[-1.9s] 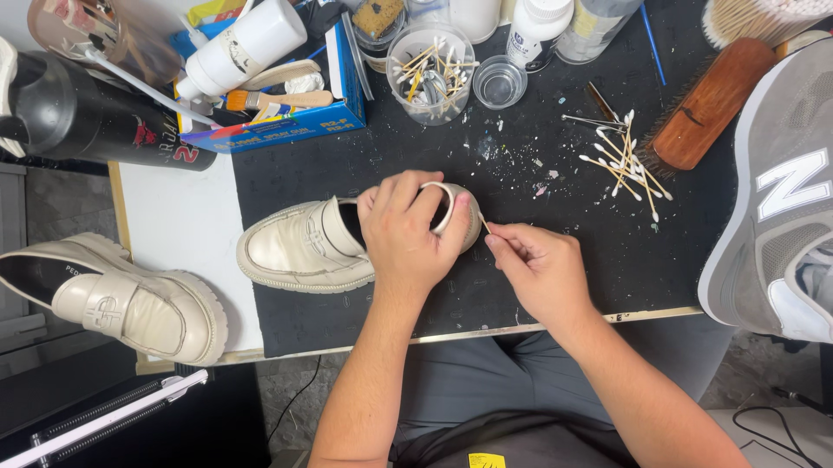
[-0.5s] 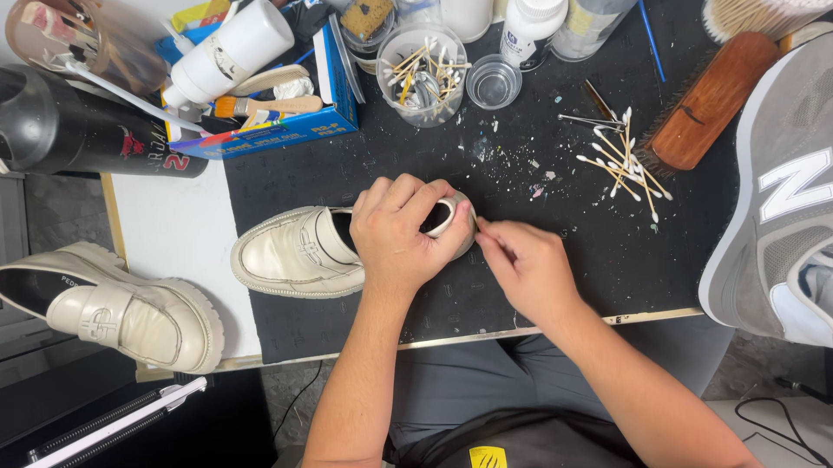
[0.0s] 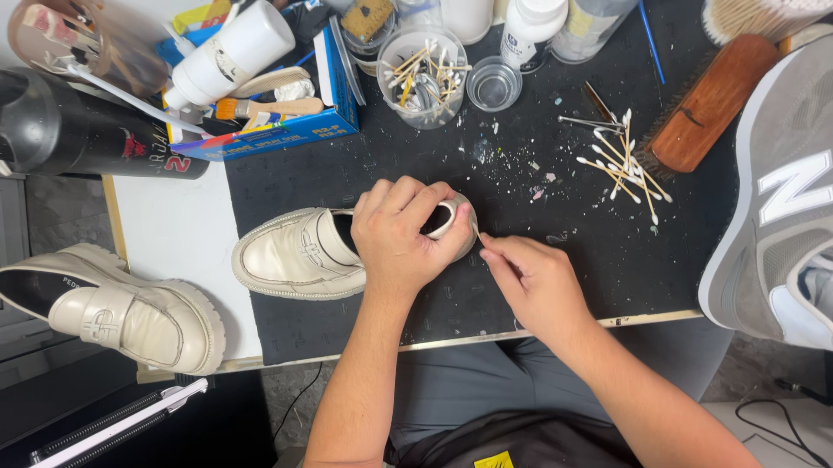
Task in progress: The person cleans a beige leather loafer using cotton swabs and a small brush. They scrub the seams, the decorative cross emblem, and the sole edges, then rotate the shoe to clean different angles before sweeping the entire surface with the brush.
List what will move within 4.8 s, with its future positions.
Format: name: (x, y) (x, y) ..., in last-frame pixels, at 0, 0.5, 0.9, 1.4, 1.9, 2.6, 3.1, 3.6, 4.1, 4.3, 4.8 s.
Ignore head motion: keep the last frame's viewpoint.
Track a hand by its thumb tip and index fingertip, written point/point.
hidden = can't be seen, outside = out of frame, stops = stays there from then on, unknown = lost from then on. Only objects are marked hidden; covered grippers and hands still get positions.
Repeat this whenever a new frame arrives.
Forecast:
cotton swab: (479, 234) (475, 225) (476, 229) (478, 229) (480, 238) (532, 112) (510, 94) (499, 224) (478, 234) stops
right hand: (485, 254)/(481, 239) (483, 239)/(478, 223) (489, 249)/(483, 231) (488, 245)/(481, 229) (487, 251)/(483, 240) (517, 107)/(523, 103) (514, 94)/(515, 91) (506, 230)/(503, 221) (484, 243)/(480, 231) stops

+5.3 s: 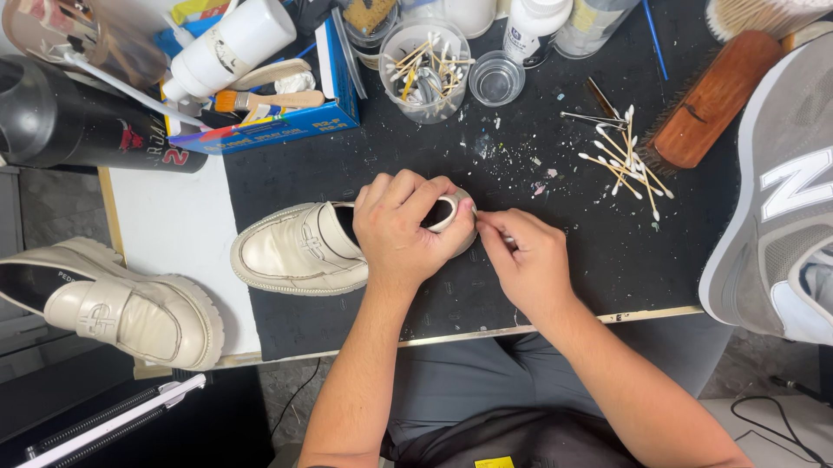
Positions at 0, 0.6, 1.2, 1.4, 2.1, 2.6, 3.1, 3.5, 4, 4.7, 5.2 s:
beige leather loafer: (336, 246) (337, 245) (336, 244) (327, 227) (331, 223) (338, 240) (345, 264) stops
cotton swab: (476, 216) (478, 216) (481, 231) (477, 222) (482, 224) (484, 240) (480, 227) stops
left hand: (466, 203)/(450, 192) (466, 201)/(450, 190) (465, 186)/(445, 180) (463, 167)/(442, 170) (469, 169)/(450, 173) (466, 196)/(450, 193) (464, 205)/(448, 198) stops
right hand: (485, 228)/(481, 218) (485, 229)/(481, 218) (487, 239)/(483, 229) (486, 233)/(480, 219) (490, 237)/(483, 222) (488, 251)/(485, 235) (485, 239)/(482, 226) stops

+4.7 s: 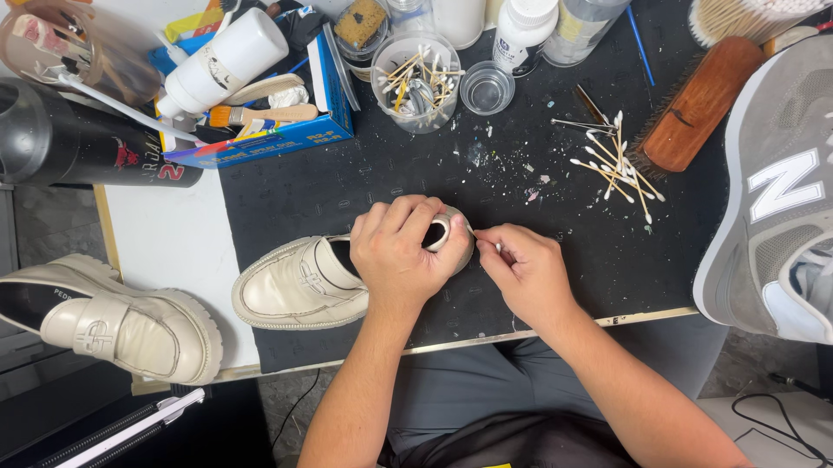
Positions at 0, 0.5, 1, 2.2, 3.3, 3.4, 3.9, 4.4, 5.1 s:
beige leather loafer: (338, 276) (338, 278) (338, 279) (342, 289) (385, 249) (388, 246) (310, 265) (182, 284) (202, 262)
beige leather loafer: (104, 324) (104, 324) (104, 324) (104, 324) (104, 324) (104, 324) (104, 324) (112, 318) (135, 370)
left hand: (459, 216)/(441, 210) (457, 216)/(441, 210) (460, 219)/(442, 210) (277, 306)/(250, 282) (362, 267)/(319, 222) (364, 267)/(318, 221) (288, 289)/(246, 267) (160, 287)/(45, 329) (211, 368)/(57, 387)
right hand: (483, 248)/(478, 237) (482, 249)/(477, 238) (481, 237)/(475, 225) (464, 260)/(454, 192) (551, 192)/(559, 116) (548, 194)/(558, 118) (440, 261)/(436, 180) (334, 258)/(318, 181) (322, 234)/(300, 151)

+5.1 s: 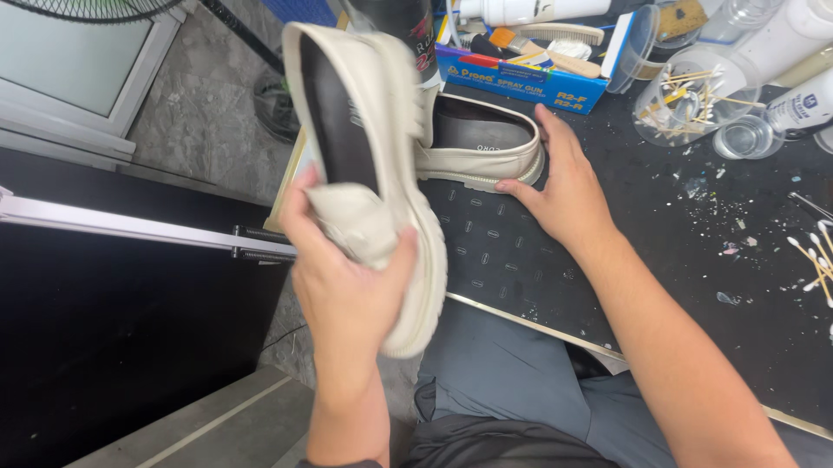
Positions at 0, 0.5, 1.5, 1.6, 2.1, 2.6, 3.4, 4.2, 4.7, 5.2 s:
beige leather loafer: (458, 140) (452, 136) (466, 128) (451, 135) (433, 130) (421, 145) stops
beige leather loafer: (367, 195) (557, 253) (598, 251) (598, 251) (607, 251) (587, 243) (605, 238) (600, 231) stops
small wooden-handled brush with orange bristles: (547, 53) (547, 53) (547, 53) (547, 53) (547, 53) (572, 74) (790, 276) (670, 289) (632, 304) (661, 295)
left hand: (412, 231)/(310, 171) (533, 308)/(523, 211) (509, 187)/(493, 138) (498, 187)/(479, 153) (486, 181)/(480, 134) (578, 80)/(595, 68) (657, 261)/(657, 221) (638, 243)/(621, 228) (646, 245)/(624, 224) (644, 245)/(616, 226)
right hand: (501, 184)/(543, 104) (658, 252)/(695, 177) (793, 269)/(819, 248) (815, 261)/outside (676, 279)/(777, 205) (738, 260)/(776, 222) (779, 276)/(774, 260) (651, 288)/(675, 276) (608, 299)/(626, 289) (647, 290)/(670, 284)

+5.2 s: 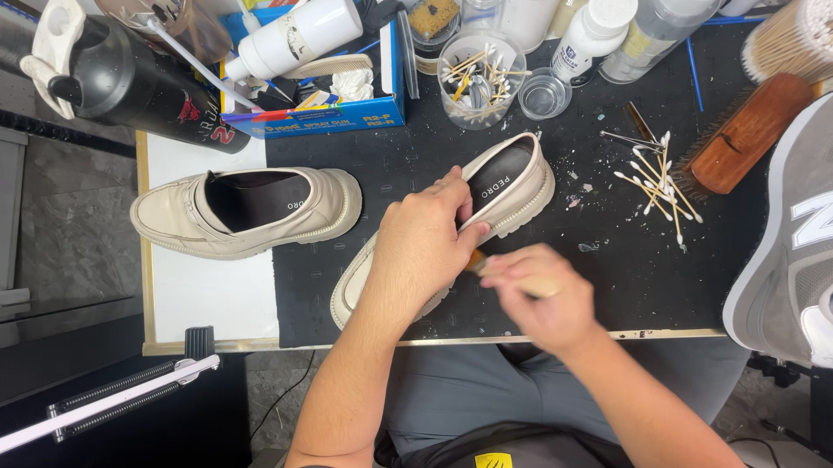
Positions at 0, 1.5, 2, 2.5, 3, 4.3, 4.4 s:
small wooden-handled brush with orange bristles: (514, 276) (594, 190) (559, 237) (547, 248) (553, 232) (572, 185) (561, 203)
left hand: (486, 232)/(455, 224) (484, 234)/(455, 226) (488, 226)/(461, 221) (487, 229)/(460, 220) (486, 228)/(462, 221) (495, 218)/(473, 182) (490, 254)/(459, 171)
right hand: (502, 275)/(514, 266) (592, 190)/(607, 179) (543, 240)/(567, 235) (534, 242)/(554, 241) (545, 223)/(560, 220) (566, 194)/(578, 186) (554, 202)/(566, 195)

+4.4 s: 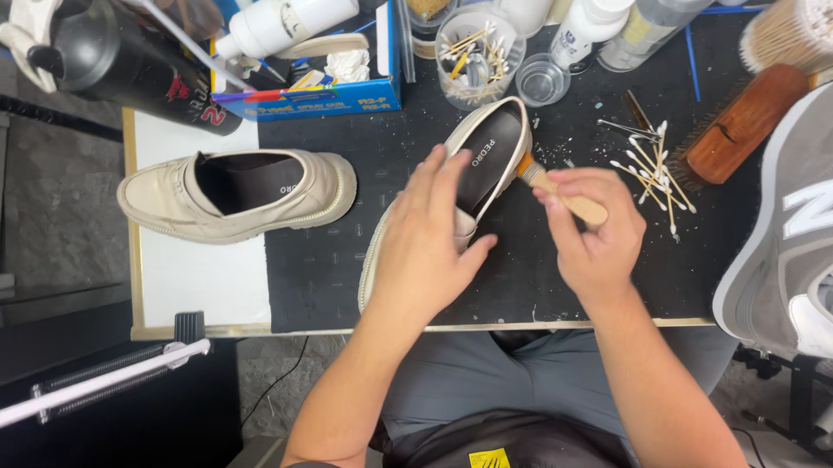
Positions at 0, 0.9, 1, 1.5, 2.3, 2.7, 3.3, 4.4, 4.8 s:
small wooden-handled brush with orange bristles: (561, 192) (448, 340) (460, 325) (465, 313) (465, 293) (495, 267) (492, 259) (519, 252) (484, 292)
left hand: (488, 244)/(459, 159) (459, 259)/(425, 195) stops
right hand: (554, 192)/(566, 185) (452, 341)/(459, 331) (457, 328)/(465, 320) (460, 315)/(466, 311) (471, 292)/(470, 281) (498, 267)/(500, 256) (501, 252)/(507, 240) (507, 261)/(522, 250) (482, 293)/(496, 280)

